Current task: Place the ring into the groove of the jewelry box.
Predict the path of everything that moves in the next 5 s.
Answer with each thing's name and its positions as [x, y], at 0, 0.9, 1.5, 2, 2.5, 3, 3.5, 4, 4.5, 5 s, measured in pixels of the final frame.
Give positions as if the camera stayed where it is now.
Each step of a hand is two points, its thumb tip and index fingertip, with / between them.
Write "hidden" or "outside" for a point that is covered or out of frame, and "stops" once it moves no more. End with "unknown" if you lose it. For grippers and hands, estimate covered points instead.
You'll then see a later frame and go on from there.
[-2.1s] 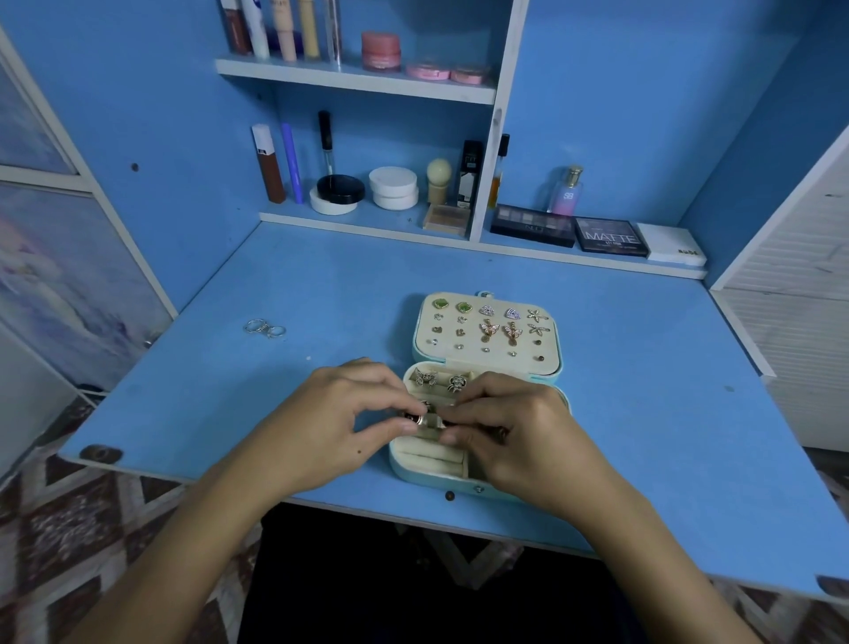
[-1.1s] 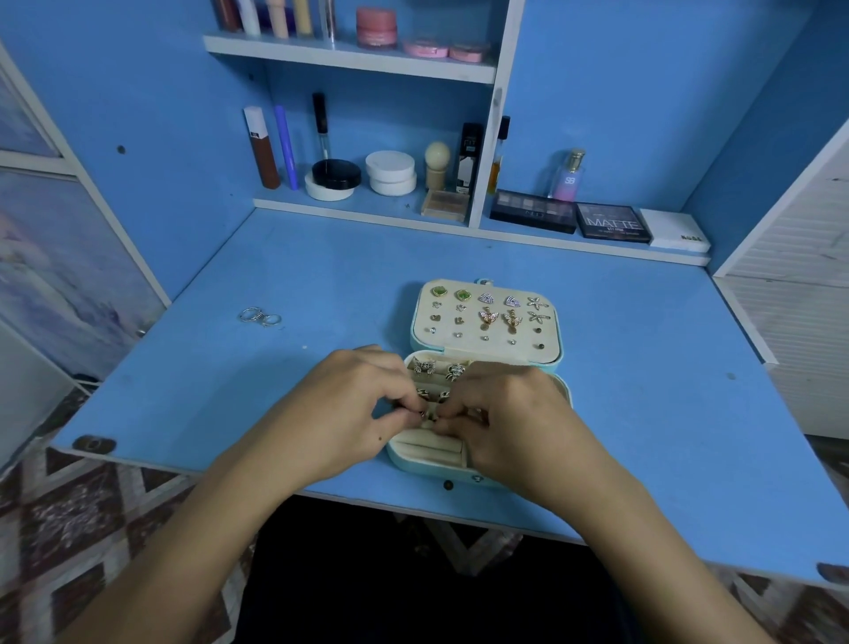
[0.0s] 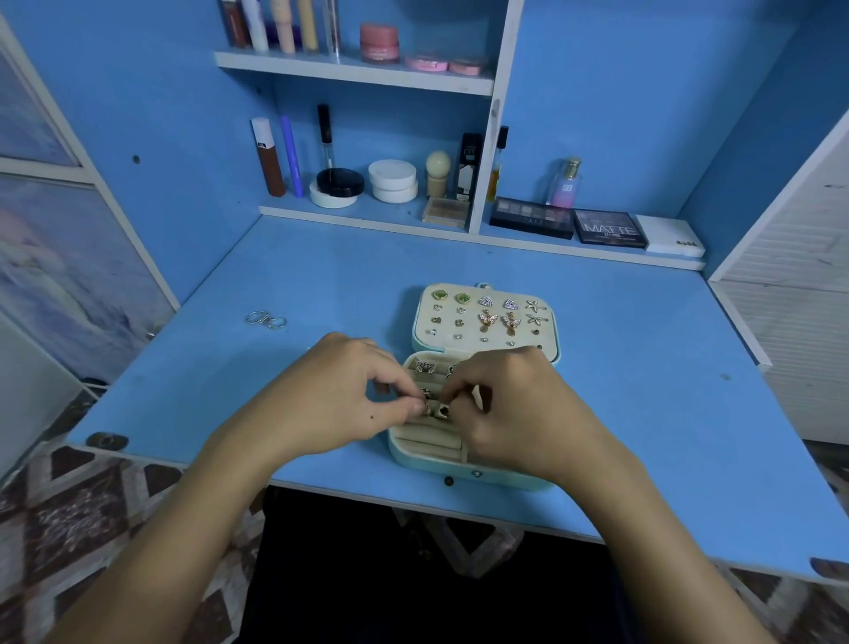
thin ornate silver ring: [257, 317] [257, 317] [262, 320] [267, 322] [269, 323] [292, 312] [362, 313] [411, 365] [416, 420] [420, 431]
thin silver band ring: [275, 321] [275, 321] [274, 323] hidden hidden hidden [381, 295] [428, 351] [434, 418] [433, 436]
left hand: [425, 403]/[425, 405] [253, 321]/[255, 312] [260, 328]/[262, 316] [269, 328]/[259, 323] [266, 324]/[262, 324] [279, 310]/[293, 300] [356, 317]/[360, 304] [407, 377]/[418, 359] [414, 426]/[422, 406] [412, 438]/[417, 424]
right hand: [462, 397]/[438, 407] [317, 301]/[301, 303] [281, 322]/[279, 331] [297, 326]/[307, 330] [295, 321]/[295, 326] [331, 295]/[323, 291] [397, 287]/[378, 286] [439, 350]/[428, 344] [443, 421]/[437, 412] [443, 440]/[436, 439]

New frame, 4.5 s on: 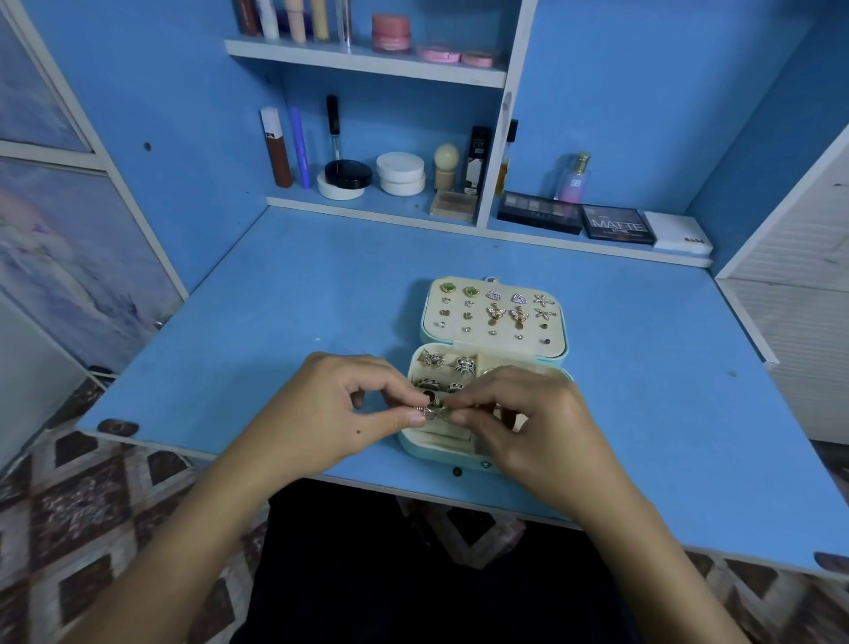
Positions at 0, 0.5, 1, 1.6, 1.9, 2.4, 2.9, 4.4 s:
thin ornate silver ring: [426, 410] [428, 422] [428, 426] [430, 432] [431, 433] [431, 434] [430, 435] [426, 359]
thin silver band ring: [443, 409] [441, 428] [444, 428] [445, 433] [447, 436] [445, 437] [446, 439] [450, 368]
left hand: [425, 416]/[433, 397] [422, 428]/[427, 414] [428, 428]/[435, 422] [431, 433]/[437, 428] [431, 432]/[437, 428] [431, 436]/[437, 429] [428, 436]/[436, 432] [428, 308]/[436, 299]
right hand: [453, 411]/[447, 403] [452, 431]/[446, 430] [456, 430]/[441, 426] [458, 436]/[441, 433] [457, 431]/[457, 440] [454, 435]/[454, 443] [465, 437]/[450, 446] [568, 333]/[553, 342]

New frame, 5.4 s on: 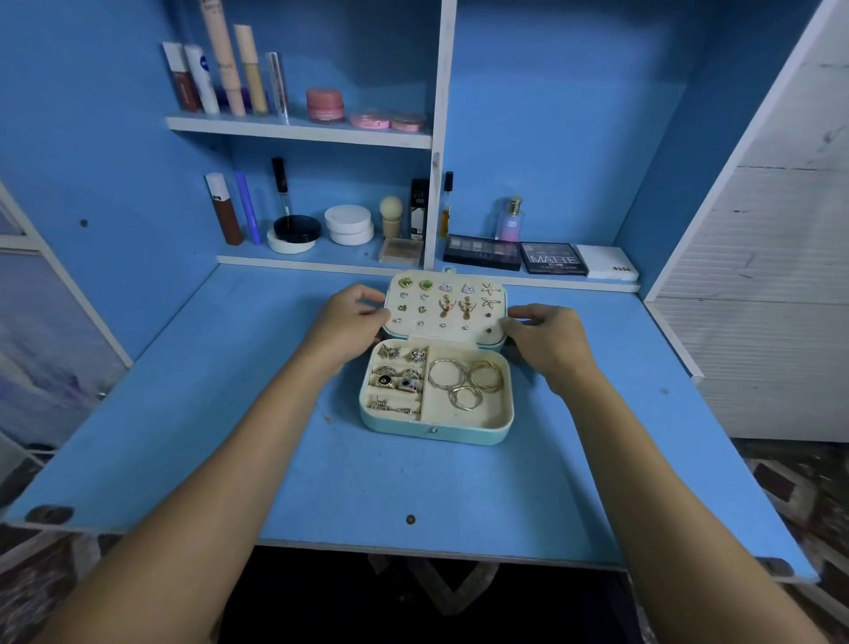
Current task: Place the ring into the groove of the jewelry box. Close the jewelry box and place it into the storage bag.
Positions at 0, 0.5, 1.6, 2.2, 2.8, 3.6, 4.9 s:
turquoise jewelry box: [439, 367] [441, 360] [441, 383] [439, 384] [441, 372] [445, 346] [452, 336]
left hand: [388, 311]/[387, 300] [383, 310]/[385, 281] [352, 379]/[391, 340] [388, 438]/[400, 357] [400, 410]/[413, 346] [421, 380]/[420, 315] [430, 355]/[450, 334]
right hand: [503, 321]/[503, 314] [514, 322]/[511, 294] [515, 386]/[500, 354] [520, 419]/[487, 370] [490, 436]/[483, 354] [486, 381]/[486, 321] [478, 366]/[482, 313]

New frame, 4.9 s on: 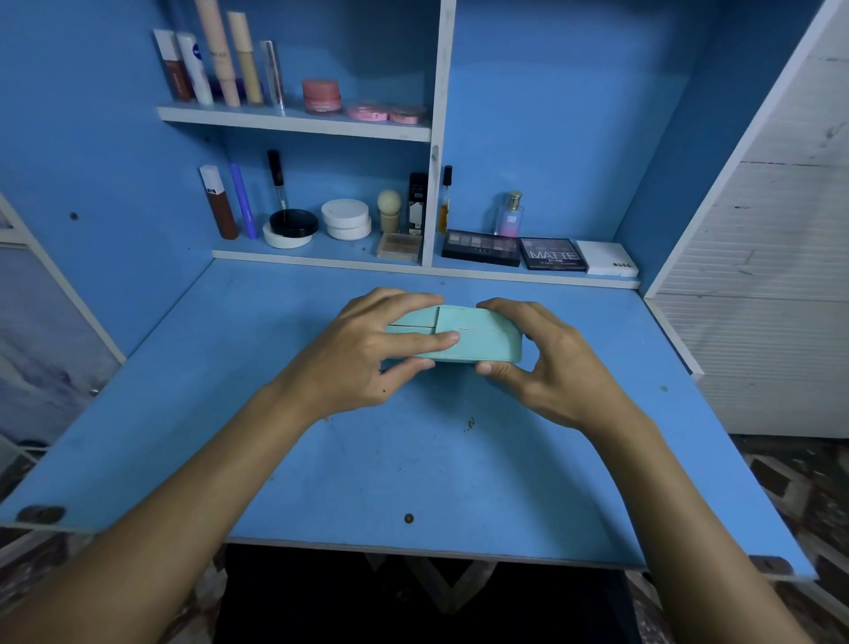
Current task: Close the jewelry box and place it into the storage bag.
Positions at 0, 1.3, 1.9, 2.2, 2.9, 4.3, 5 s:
turquoise jewelry box: [451, 333] [453, 328] [441, 365] [437, 382] [440, 427] stops
left hand: [429, 352]/[449, 331] [440, 342]/[457, 319] [425, 402]/[399, 309] [416, 432]/[408, 339] [397, 363]/[411, 344] outside outside
right hand: [477, 363]/[481, 309] [485, 357]/[487, 300] [482, 396]/[486, 343] [487, 380]/[497, 336] [506, 357]/[499, 338] outside outside

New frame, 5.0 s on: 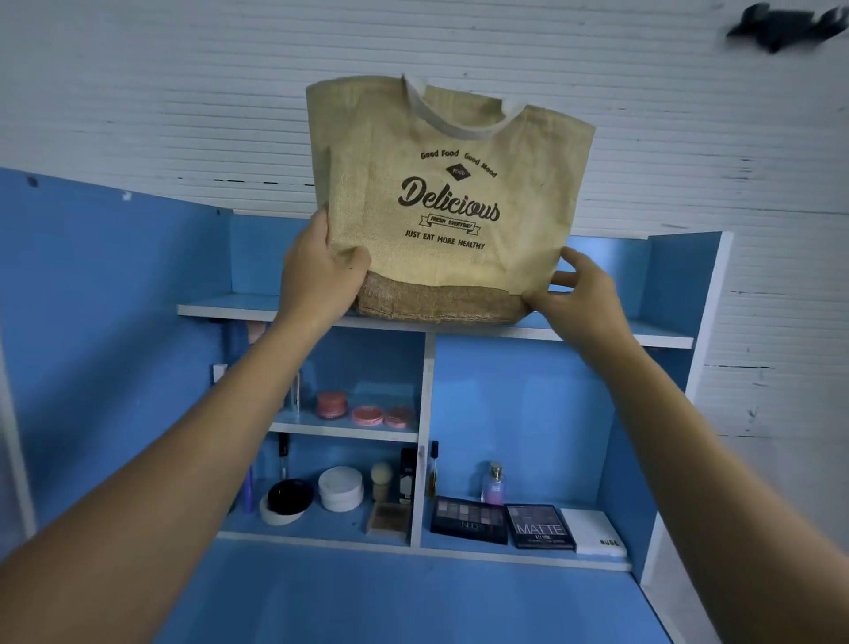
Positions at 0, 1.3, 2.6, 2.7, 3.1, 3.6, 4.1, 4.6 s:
turquoise jewelry box: outside outside outside outside outside outside outside [458, 499]
beige printed tote bag: [444, 206] [439, 538] [440, 584] [440, 584] [440, 584] [440, 584] [440, 580] [445, 589]
left hand: [363, 249]/[354, 217] [346, 586]/[320, 533] outside outside outside outside [366, 502]/[375, 491] [400, 514]/[389, 504]
right hand: [530, 289]/[556, 242] [531, 616]/[560, 543] outside outside outside outside outside [462, 564]/[477, 462]

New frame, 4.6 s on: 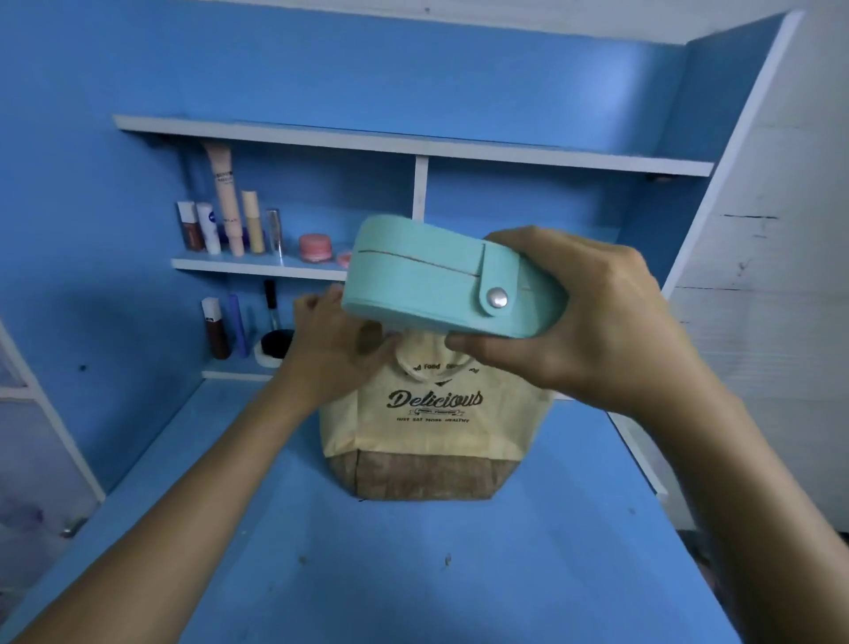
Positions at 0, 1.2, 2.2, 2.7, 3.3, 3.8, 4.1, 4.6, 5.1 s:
turquoise jewelry box: [454, 280] [418, 341] [421, 357] [391, 351] [391, 351] [391, 351] [391, 351] hidden hidden
beige printed tote bag: [435, 402] [423, 415] [432, 404] [435, 403] [436, 406] [443, 413] [443, 413] [435, 406] [433, 403]
left hand: [392, 337]/[380, 332] [392, 382]/[390, 382] [397, 382]/[397, 381] [435, 341]/[401, 371] [548, 351]/[558, 358] [546, 350]/[567, 361] [550, 351]/[548, 359] [487, 338]/[483, 332] [339, 309]/[339, 296]
right hand: [456, 339]/[475, 253] [403, 361]/[427, 329] [456, 372]/[440, 369] [519, 312]/[538, 302] [569, 335]/[557, 357] [578, 344]/[562, 362] [568, 348]/[562, 356] stops

